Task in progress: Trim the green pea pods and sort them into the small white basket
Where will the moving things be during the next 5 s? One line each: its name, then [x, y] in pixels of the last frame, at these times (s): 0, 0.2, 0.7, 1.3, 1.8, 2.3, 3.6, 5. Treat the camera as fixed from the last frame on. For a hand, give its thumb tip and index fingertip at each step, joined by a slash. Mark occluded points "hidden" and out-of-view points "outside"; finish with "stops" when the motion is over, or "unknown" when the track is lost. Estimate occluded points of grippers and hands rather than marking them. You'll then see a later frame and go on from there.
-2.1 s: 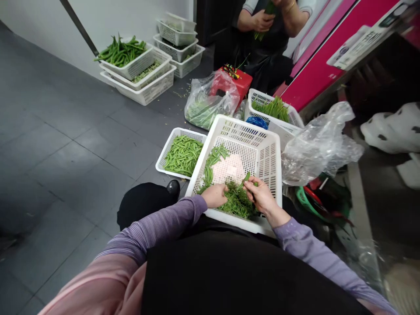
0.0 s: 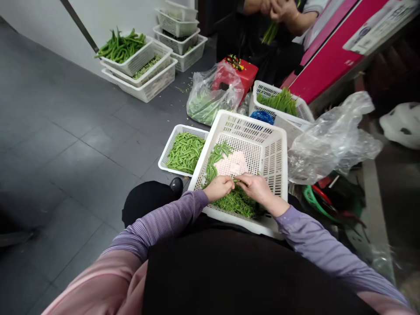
handful of green pea pods: [237, 181] [238, 185] [245, 185] [243, 188] [241, 188] [238, 188] [242, 188] [246, 180]
left hand: [232, 183]/[233, 189] [233, 190]/[232, 196] [240, 197]/[240, 195] [233, 192]/[232, 199] [231, 200]/[223, 203] [233, 189]/[232, 194] [233, 194]/[235, 200] [238, 201]/[236, 203]
right hand: [238, 183]/[233, 180] [238, 187]/[235, 185] [246, 186]/[244, 185] [238, 177]/[238, 181] [215, 172]/[219, 170] [233, 180]/[236, 184] [240, 174]/[241, 179] [236, 180]/[239, 179]

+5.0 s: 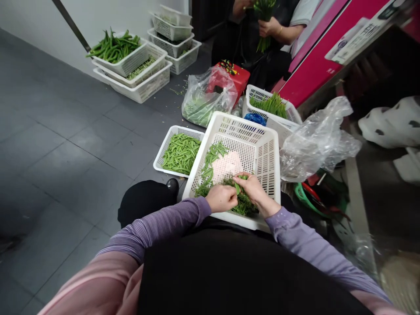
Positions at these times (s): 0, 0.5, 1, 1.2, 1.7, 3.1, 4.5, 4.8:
handful of green pea pods: [241, 178] [251, 196] [239, 190] [240, 174] hidden [246, 195] hidden hidden
left hand: [234, 198]/[233, 201] [225, 184]/[228, 178] [234, 194]/[232, 201] [230, 190]/[232, 195] [225, 205]/[223, 207] [231, 194]/[237, 187] [226, 209]/[225, 210] [226, 209]/[224, 211]
right hand: [232, 178]/[235, 177] [242, 187]/[242, 188] [235, 199]/[235, 197] [236, 165]/[237, 170] [210, 174]/[210, 173] [240, 199]/[240, 196] [186, 134]/[189, 134] [213, 176]/[208, 177]

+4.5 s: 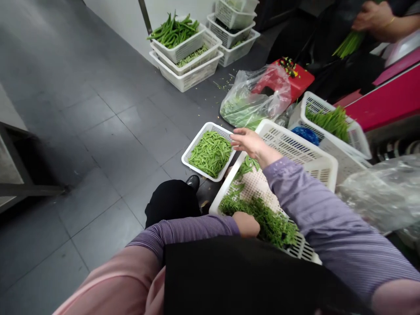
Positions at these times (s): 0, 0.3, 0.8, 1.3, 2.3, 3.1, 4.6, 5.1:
handful of green pea pods: hidden hidden [261, 205] [281, 224] [279, 232] [276, 239] [279, 222] [302, 222]
left hand: [254, 234]/[251, 234] [255, 235]/[250, 235] [263, 206]/[258, 207] [263, 208]/[266, 211] [270, 239]/[269, 243] [270, 237]/[265, 234] [272, 219]/[270, 226] [252, 213]/[248, 215]
right hand: [230, 139]/[232, 138] [243, 189]/[237, 188] [261, 214]/[263, 211] [284, 219]/[281, 219] [283, 232]/[273, 221] [275, 242]/[272, 244] [279, 223]/[273, 220] [301, 222]/[301, 220]

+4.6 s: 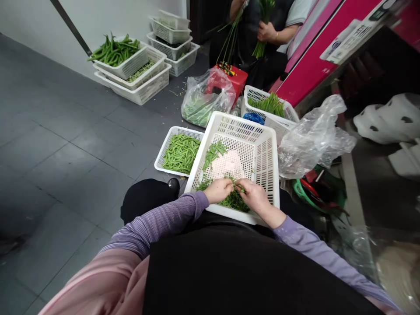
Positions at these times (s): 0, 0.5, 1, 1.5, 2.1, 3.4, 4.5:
handful of green pea pods: [238, 186] [252, 179] [242, 184] [237, 179] hidden [238, 180] [235, 189]
left hand: [232, 186]/[233, 192] [222, 190]/[220, 193] [234, 193]/[230, 196] [228, 185]/[226, 192] [223, 199]/[220, 201] [229, 179]/[229, 184] [229, 192]/[226, 198]
right hand: [239, 187]/[235, 187] [251, 179]/[252, 179] [246, 183]/[245, 179] [236, 166]/[237, 174] [213, 165]/[215, 165] [236, 183]/[230, 181] [235, 189]/[232, 184]

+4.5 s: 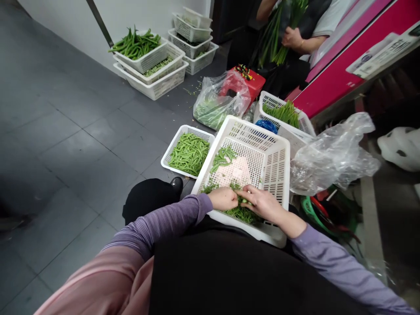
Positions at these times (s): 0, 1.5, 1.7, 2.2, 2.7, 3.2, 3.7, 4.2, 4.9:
handful of green pea pods: [243, 199] [250, 189] [255, 181] [248, 197] [245, 172] [223, 172] [247, 189] [252, 195] [259, 187]
left hand: [236, 202]/[233, 207] [237, 190]/[236, 193] [229, 202]/[227, 205] [236, 203]/[232, 207] [227, 205]/[226, 206] [226, 198]/[224, 201] [240, 191]/[239, 192] [242, 192]/[242, 194] [239, 197]/[239, 202]
right hand: [243, 200]/[240, 194] [244, 190]/[241, 189] [252, 182]/[250, 180] [243, 196]/[241, 192] [239, 162]/[238, 167] [223, 174]/[223, 174] [244, 197]/[241, 194] [245, 197]/[247, 197] [255, 185]/[258, 182]

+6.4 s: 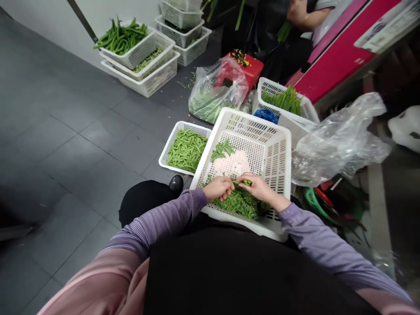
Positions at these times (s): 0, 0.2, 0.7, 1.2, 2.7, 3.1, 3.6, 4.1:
handful of green pea pods: [243, 183] [249, 188] [261, 187] [242, 200] [249, 200] [266, 214] [247, 205] [240, 143]
left hand: [233, 184]/[234, 189] [237, 189]/[236, 194] [231, 200]/[231, 195] [235, 199]/[230, 203] [234, 193]/[231, 194] [228, 187]/[232, 178] [239, 207]/[234, 211] [230, 204]/[234, 198]
right hand: [239, 185]/[236, 184] [243, 191]/[241, 191] [255, 188]/[256, 185] [243, 199]/[238, 197] [241, 193]/[246, 194] [256, 206]/[255, 209] [246, 216]/[244, 209] [235, 147]/[236, 147]

